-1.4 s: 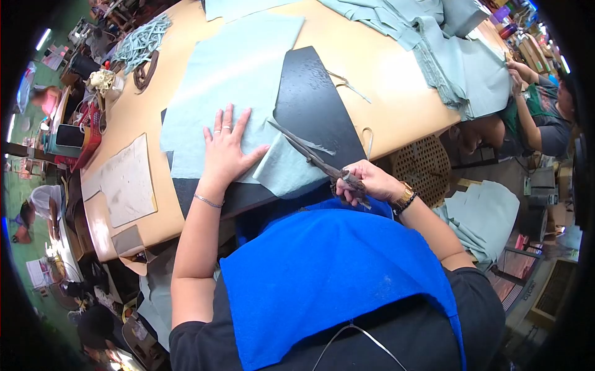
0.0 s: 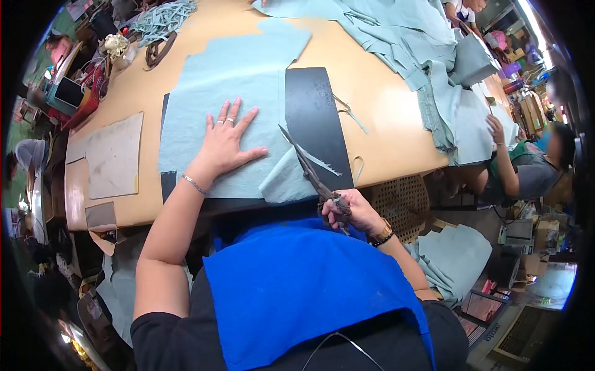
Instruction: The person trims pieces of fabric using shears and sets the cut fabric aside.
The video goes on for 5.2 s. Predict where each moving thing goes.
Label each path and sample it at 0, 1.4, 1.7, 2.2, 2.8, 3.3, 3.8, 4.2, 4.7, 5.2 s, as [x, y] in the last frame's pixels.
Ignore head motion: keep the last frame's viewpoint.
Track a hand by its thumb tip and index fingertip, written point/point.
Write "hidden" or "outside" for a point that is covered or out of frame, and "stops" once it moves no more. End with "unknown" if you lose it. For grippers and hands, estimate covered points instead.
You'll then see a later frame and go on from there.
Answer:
light green fabric piece: [231, 116] [237, 132] [237, 129] hidden hidden [247, 134] hidden hidden hidden [249, 141]
left hand: [265, 153]/[254, 109] [281, 169]/[260, 126] [270, 160]/[254, 118] unknown

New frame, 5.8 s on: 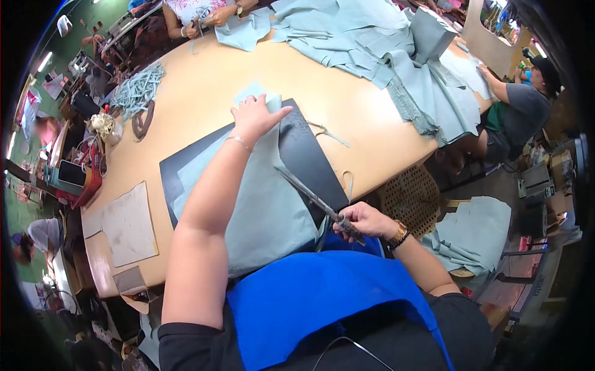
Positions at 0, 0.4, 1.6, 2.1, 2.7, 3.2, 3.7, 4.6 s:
light green fabric piece: [256, 199] [255, 191] [257, 197] [256, 199] [261, 199] [264, 203] [268, 210] [270, 207]
left hand: [285, 113]/[262, 102] [272, 92]/[266, 80] [267, 195]/[248, 155] [261, 183]/[249, 148] [266, 192]/[260, 148] [272, 194]/[258, 152] [280, 197]/[260, 158] [270, 181]/[260, 148]
right hand: [336, 227]/[336, 232] [335, 227]/[336, 232] [332, 222]/[333, 228] [333, 222]/[333, 229] [330, 222]/[332, 229] [329, 222]/[331, 230] stops

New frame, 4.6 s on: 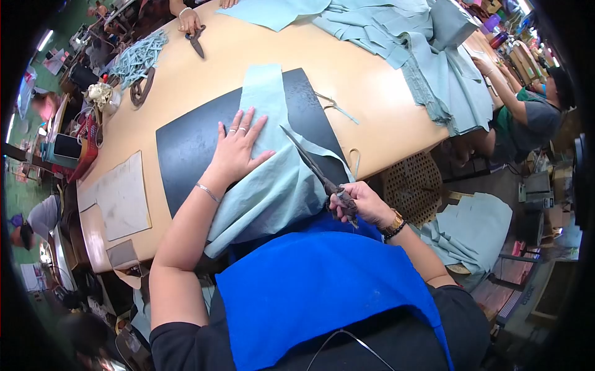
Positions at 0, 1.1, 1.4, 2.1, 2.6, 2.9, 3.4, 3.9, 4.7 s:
light green fabric piece: [270, 181] [281, 188] [279, 184] [285, 187] [290, 189] [294, 192] [294, 194] [297, 193] [300, 190]
left hand: [272, 153]/[264, 118] [285, 160]/[270, 130] [275, 142]/[263, 117] unknown

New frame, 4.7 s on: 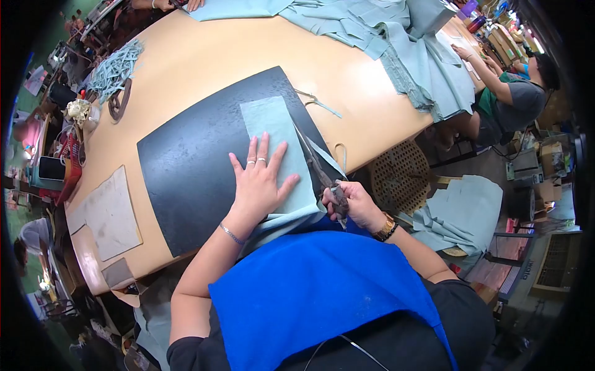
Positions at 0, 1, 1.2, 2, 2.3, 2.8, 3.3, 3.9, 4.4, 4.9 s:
large metal shears: [324, 181] [345, 181] [344, 179] [344, 175] [339, 173] [336, 170] [330, 164] [323, 157] [339, 129] [370, 96]
light green fabric piece: [288, 190] [260, 203] [260, 206] [259, 206] [258, 206] [257, 205] hidden hidden [252, 207] [209, 186]
left hand: [295, 177]/[282, 145] [247, 199]/[265, 173] [243, 209]/[265, 186] unknown
right hand: [326, 193]/[321, 198] [370, 192]/[368, 211] [364, 192]/[370, 204] [364, 191]/[366, 199] [357, 190]/[360, 196] [353, 185]/[353, 191] [348, 179]/[349, 184] [338, 169]/[337, 175] [350, 139]/[348, 144] [370, 111]/[364, 114]

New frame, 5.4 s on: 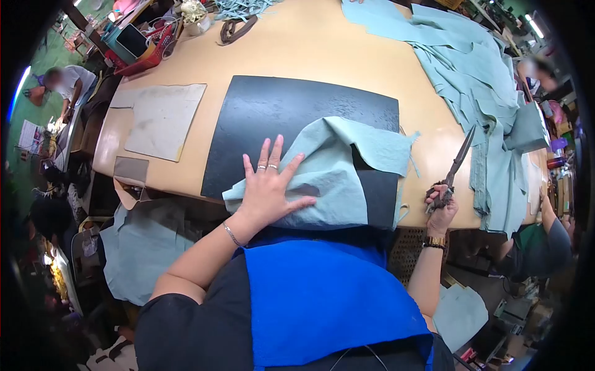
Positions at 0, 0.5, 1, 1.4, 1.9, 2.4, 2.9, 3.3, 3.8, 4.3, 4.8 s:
large metal shears: [450, 177] [451, 177] [451, 176] [450, 178] [450, 176] [450, 176] [450, 178] [450, 177] [449, 177] [384, 245] [375, 238]
light green fabric piece: [318, 178] [316, 174] [258, 144] [302, 151] [288, 133] [283, 132] [277, 130] [283, 137] [277, 124] [288, 124] [287, 122]
left hand: [311, 199]/[302, 157] [302, 202]/[305, 177] [272, 120]/[254, 93] [310, 176]/[320, 132] [262, 142]/[261, 102] unknown
right hand: [444, 188]/[437, 187] [445, 187]/[437, 187] [444, 187]/[437, 187] [443, 188]/[437, 186] [443, 188]/[438, 187] [444, 187]/[438, 186] [445, 186]/[438, 186] [443, 187]/[437, 184] [444, 186]/[438, 185] [392, 273]/[388, 277] [378, 261]/[375, 264]

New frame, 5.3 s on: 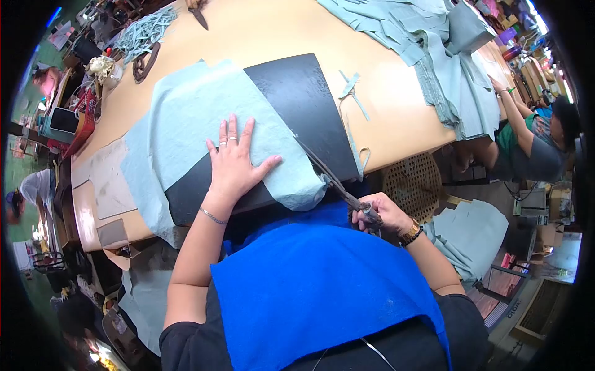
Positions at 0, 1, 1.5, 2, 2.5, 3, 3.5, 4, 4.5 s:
large metal shears: [342, 192] [341, 187] [338, 186] [337, 184] [341, 185] [338, 181] [340, 180] stops
light green fabric piece: [200, 130] [202, 129] hidden hidden hidden hidden [211, 139] [217, 138] hidden
right hand: [355, 217]/[355, 220] [352, 210]/[352, 213] [348, 210]/[349, 213] [347, 206]/[348, 211] [349, 207]/[350, 213] [349, 205]/[347, 211] [349, 205]/[347, 209] [346, 198]/[343, 204] [348, 196]/[345, 203]

